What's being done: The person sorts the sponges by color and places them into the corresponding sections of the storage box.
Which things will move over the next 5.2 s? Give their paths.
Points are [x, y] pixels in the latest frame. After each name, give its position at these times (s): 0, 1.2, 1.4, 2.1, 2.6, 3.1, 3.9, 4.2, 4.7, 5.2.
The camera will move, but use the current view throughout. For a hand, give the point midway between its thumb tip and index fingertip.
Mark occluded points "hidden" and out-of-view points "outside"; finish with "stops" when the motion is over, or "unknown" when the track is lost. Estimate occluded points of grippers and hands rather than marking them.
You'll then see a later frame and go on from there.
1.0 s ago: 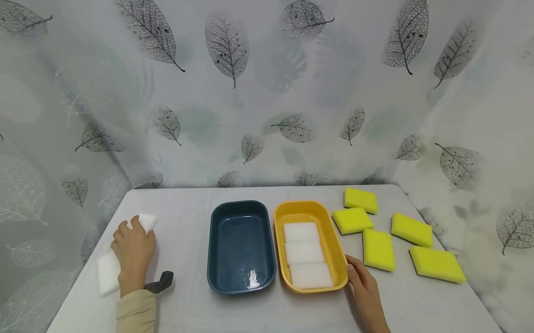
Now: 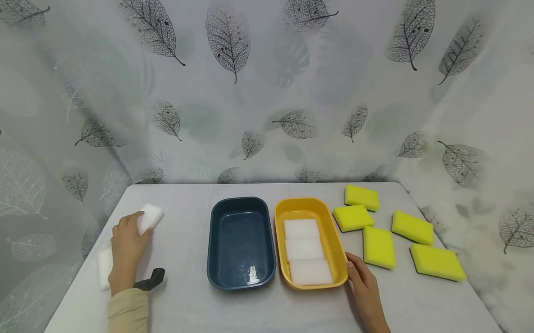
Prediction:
white sponge: [148, 219] [167, 208] [172, 206] [204, 202] [227, 204] [247, 207] [290, 219] [303, 223] [305, 230] [304, 234]
left hand: [147, 222] [169, 210] [175, 208] [205, 205] [229, 206] [249, 210] [289, 224] [302, 226] [306, 231] [305, 236]

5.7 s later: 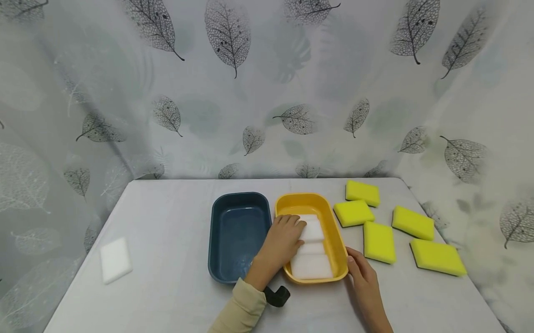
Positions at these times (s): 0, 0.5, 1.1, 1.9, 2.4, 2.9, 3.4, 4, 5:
white sponge: [115, 260] [115, 260] [115, 260] [115, 260] [115, 260] [117, 256] [120, 254] [133, 249] [187, 230]
left hand: [306, 233] [291, 228] [217, 223] [133, 242] [124, 252] [120, 259] [119, 260] [130, 253] [188, 233]

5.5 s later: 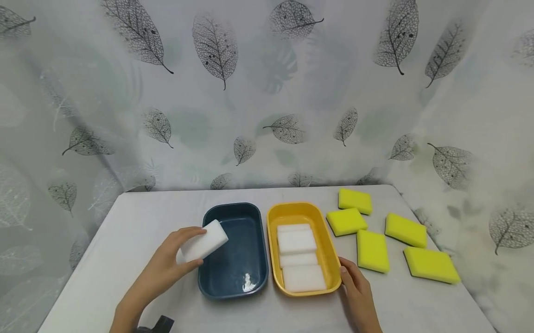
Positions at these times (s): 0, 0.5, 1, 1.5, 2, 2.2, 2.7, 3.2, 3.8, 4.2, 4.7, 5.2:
white sponge: [204, 241] [244, 245] [276, 251] [293, 257] [306, 261] [306, 261] [304, 263] stops
left hand: [206, 248] [245, 253] [275, 259] [292, 263] [306, 268] [306, 267] [304, 269] [305, 271] [304, 265] [287, 256] [237, 243] [203, 247]
right hand: [340, 259] [339, 259] [339, 259] [340, 259] [339, 259] [340, 259] [339, 259] [340, 259] [340, 259] [339, 259] [341, 249] [350, 232]

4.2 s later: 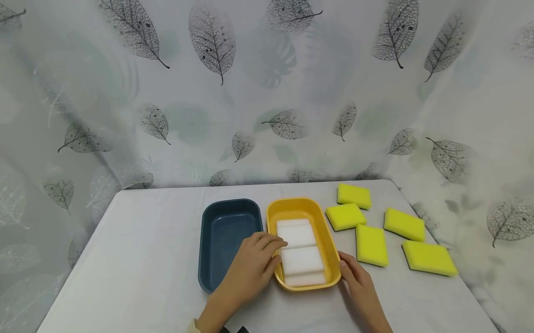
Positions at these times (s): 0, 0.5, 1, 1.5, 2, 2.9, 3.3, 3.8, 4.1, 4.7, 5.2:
yellow scouring sponge: [345, 216] [345, 216] [345, 216] [343, 217] [343, 217] [342, 217] [340, 217] [341, 214] [340, 210] [305, 217] [272, 228]
left hand: [286, 252] [237, 239] [203, 244] [202, 245] [203, 248] [204, 255] stops
right hand: [339, 254] [341, 244] [349, 227] [344, 214] [340, 219] [340, 220] [340, 218] [342, 213] [341, 209] [306, 219] [273, 232]

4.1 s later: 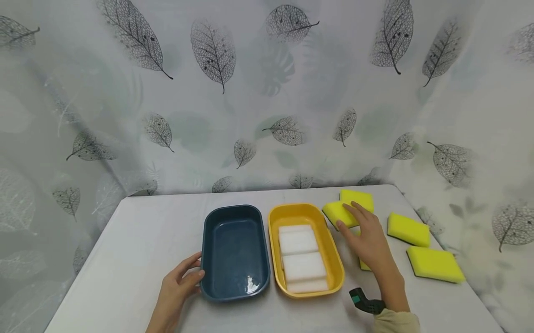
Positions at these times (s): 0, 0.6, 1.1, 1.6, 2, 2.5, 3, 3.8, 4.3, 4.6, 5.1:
yellow scouring sponge: [341, 215] [305, 221] [273, 233] [240, 251] [233, 261] [230, 266] [227, 274] stops
right hand: [342, 214] [307, 224] [274, 237] [239, 256] [230, 266] [229, 275] [227, 282] [227, 278] [227, 273] [228, 274] [233, 263]

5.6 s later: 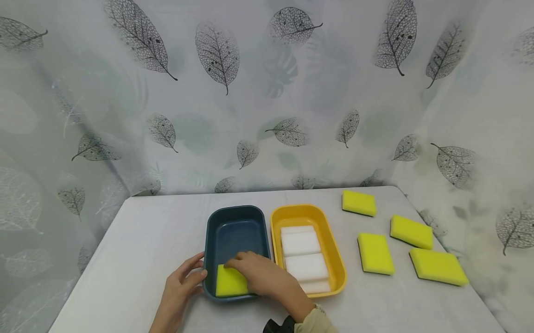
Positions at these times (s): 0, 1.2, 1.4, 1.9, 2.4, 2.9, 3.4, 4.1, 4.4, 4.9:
right hand: [235, 277] [236, 271] [244, 268] [285, 246] [342, 229] [374, 238] [381, 242] [387, 248] [385, 248] [379, 243]

